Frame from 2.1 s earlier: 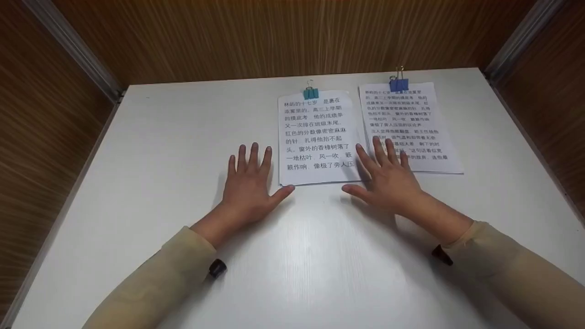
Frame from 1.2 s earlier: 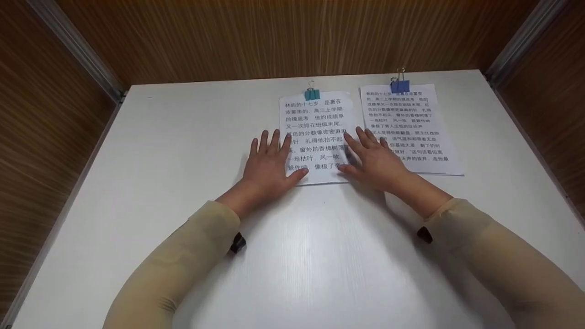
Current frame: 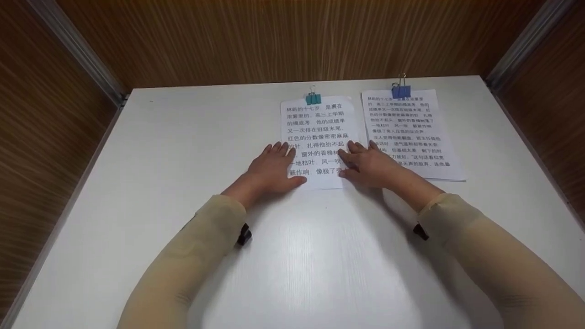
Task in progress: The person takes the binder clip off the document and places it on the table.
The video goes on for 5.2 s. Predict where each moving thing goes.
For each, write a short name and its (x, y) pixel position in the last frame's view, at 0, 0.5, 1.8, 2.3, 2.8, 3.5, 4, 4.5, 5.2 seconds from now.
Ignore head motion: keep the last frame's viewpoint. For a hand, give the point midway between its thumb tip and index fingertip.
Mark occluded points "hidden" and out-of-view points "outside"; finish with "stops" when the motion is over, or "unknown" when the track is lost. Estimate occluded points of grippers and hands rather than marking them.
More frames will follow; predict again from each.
large-print paper document: (318, 142) (316, 148) (317, 174) (319, 184) (319, 189) stops
teal binder clip: (314, 99) (311, 104) (310, 125) (313, 133) stops
left hand: (304, 161) (303, 169) (300, 198) (302, 210) (301, 216) stops

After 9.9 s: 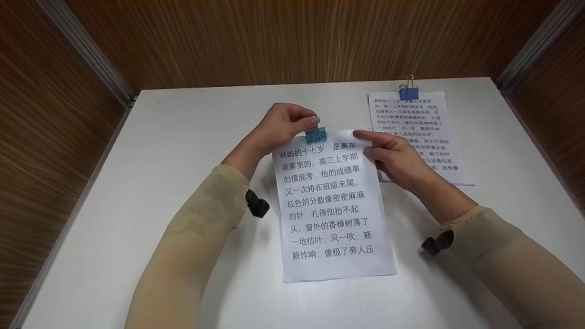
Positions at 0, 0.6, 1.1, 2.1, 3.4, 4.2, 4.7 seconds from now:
large-print paper document: (329, 201) (330, 200) (330, 194) stops
teal binder clip: (315, 135) (301, 121) (258, 129) (212, 160) (211, 170) stops
left hand: (323, 118) (304, 104) (260, 113) (212, 145) (213, 154) (211, 144) (252, 151)

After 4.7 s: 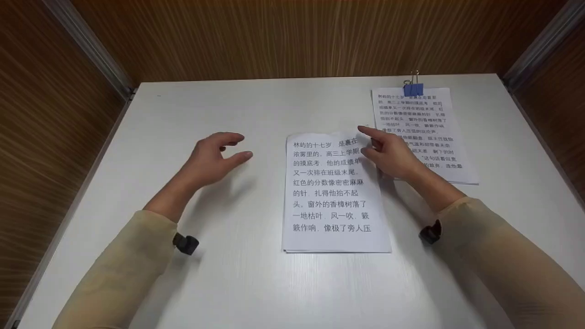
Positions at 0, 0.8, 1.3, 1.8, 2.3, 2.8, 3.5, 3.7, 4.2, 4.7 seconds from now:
large-print paper document: (332, 187) (332, 188) (328, 184) (307, 172) (285, 162) (274, 156) (268, 153) stops
left hand: (253, 144) (310, 208) (312, 214) (292, 201) (272, 188) (261, 183) (253, 179) stops
right hand: (365, 137) (368, 208) (367, 219) (346, 206) (328, 197) (314, 191) (305, 184) (303, 181) (301, 175) (332, 167)

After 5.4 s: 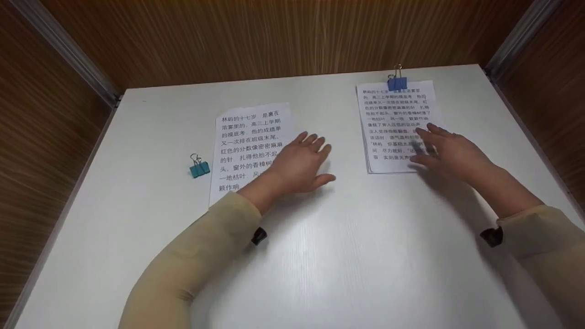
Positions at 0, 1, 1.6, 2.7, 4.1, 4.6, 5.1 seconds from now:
small-print document with blue clip: (405, 125) (404, 127) (399, 131) (364, 153) (347, 168) stops
left hand: (337, 160) (376, 177) (369, 182) (336, 211) (313, 229) stops
right hand: (419, 144) (426, 153) (420, 159) (390, 184) (376, 193) (399, 123) (391, 106)

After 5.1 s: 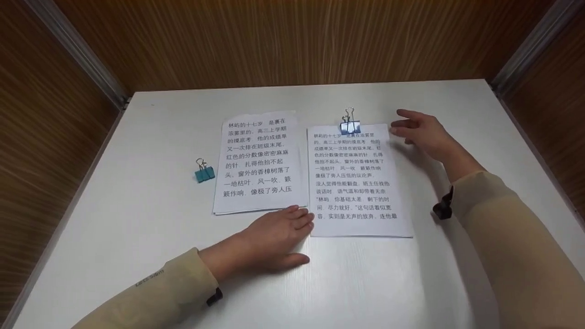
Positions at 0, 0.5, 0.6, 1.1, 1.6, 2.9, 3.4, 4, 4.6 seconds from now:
right hand: (397, 118) (390, 121) (389, 123) (387, 127) (382, 138) (386, 123) (381, 128) (385, 118) (395, 114)

